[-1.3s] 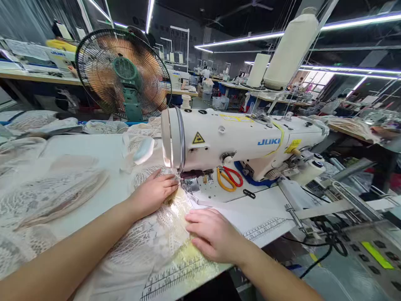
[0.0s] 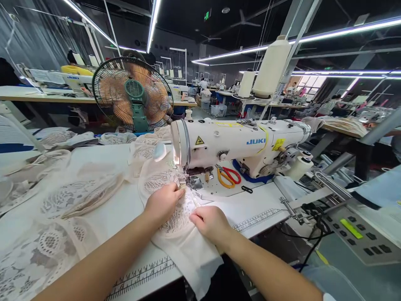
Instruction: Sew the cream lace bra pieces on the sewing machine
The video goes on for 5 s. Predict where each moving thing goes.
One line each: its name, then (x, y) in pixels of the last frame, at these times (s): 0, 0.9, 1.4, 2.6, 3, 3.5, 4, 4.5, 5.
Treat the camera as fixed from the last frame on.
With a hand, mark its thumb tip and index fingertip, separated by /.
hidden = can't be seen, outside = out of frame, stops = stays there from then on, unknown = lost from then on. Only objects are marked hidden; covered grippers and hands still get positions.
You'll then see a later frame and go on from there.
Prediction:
cream lace bra: (174, 216) (177, 215) (178, 214) (175, 203) (178, 200) (176, 188) (175, 183) (169, 173) (168, 172)
left hand: (172, 200)/(181, 198) (179, 194)/(186, 194) (180, 193)/(186, 194) (182, 208)/(177, 189) (176, 214)/(174, 188) (172, 202)/(171, 179) (174, 192)/(171, 173) (181, 194)/(181, 182) (192, 214)/(187, 191)
right hand: (192, 217)/(199, 228) (196, 212)/(201, 222) (198, 211)/(204, 220) (194, 208)/(192, 203) (196, 211)/(192, 208) (191, 205)/(190, 193) (194, 207)/(192, 198) (199, 204)/(195, 205) (201, 205)/(197, 207)

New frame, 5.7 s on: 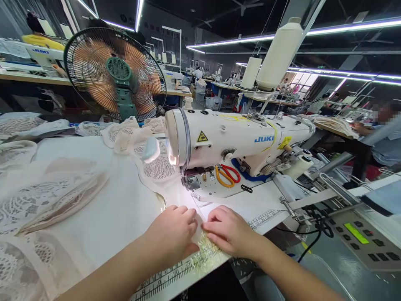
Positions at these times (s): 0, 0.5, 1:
cream lace bra: (157, 166) (153, 160) (150, 156)
left hand: (197, 248)/(188, 239) (187, 224)/(190, 222) (182, 216)/(186, 211)
right hand: (209, 236)/(203, 233) (199, 223)/(198, 220) (194, 214)/(191, 205)

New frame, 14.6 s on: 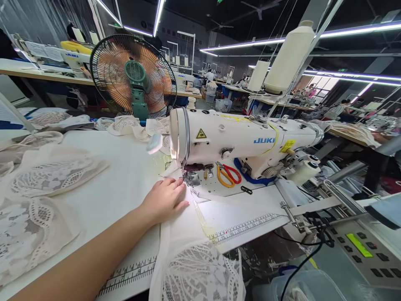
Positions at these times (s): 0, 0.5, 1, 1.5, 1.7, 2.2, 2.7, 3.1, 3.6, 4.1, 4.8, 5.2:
cream lace bra: (191, 255) (190, 250) (181, 240) (168, 240) (165, 240) (154, 247) (162, 230) (163, 226) (162, 227) (164, 228) (162, 228) (159, 228)
left hand: (186, 201)/(185, 189) (183, 200)/(184, 192) (189, 207)/(186, 208) (189, 207)/(190, 212) (187, 206)/(187, 207) (189, 210)/(187, 203) (187, 200)/(186, 194) (186, 200)/(183, 189) (186, 202)/(181, 187) (180, 207)/(182, 188) (174, 204)/(179, 190) (172, 202)/(177, 210)

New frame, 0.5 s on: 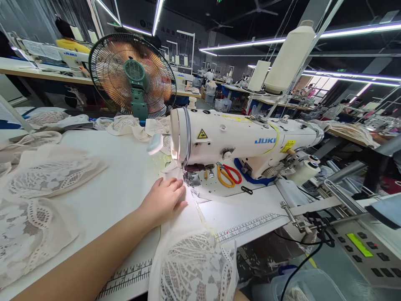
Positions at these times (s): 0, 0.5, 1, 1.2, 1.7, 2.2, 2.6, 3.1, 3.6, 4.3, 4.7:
cream lace bra: (191, 251) (181, 241) (169, 241) (166, 241) (154, 249) (162, 231) (164, 227) (163, 228) (164, 229) (163, 229) (160, 229)
left hand: (184, 201)/(184, 192) (190, 208)/(187, 209) (190, 208)/(190, 213) (188, 207)/(187, 208) (190, 210)/(188, 204) (187, 200)/(187, 195) (186, 200)/(183, 189) (186, 203)/(182, 187) (180, 208)/(182, 188) (175, 204)/(179, 190) (173, 203)/(178, 211)

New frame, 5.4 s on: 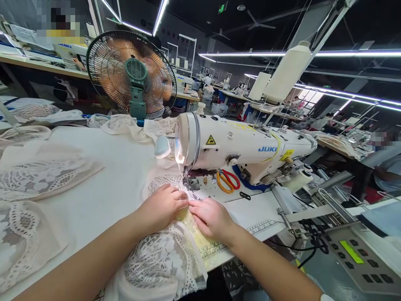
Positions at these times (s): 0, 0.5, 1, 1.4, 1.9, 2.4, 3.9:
cream lace bra: (163, 234) (163, 230) (160, 227) (158, 225) (152, 229) (156, 228) (171, 220)
left hand: (180, 208)/(189, 209) (173, 206)/(185, 199) (170, 199)/(181, 191) (162, 194)/(177, 184) (174, 200)/(182, 200) (173, 182)/(163, 194) (179, 192)/(178, 197)
right hand: (196, 217)/(187, 216) (196, 215)/(188, 213) (196, 216)/(188, 212) (196, 216)/(188, 213) (191, 237)/(196, 236) (171, 257)/(172, 222) (195, 212)/(187, 209)

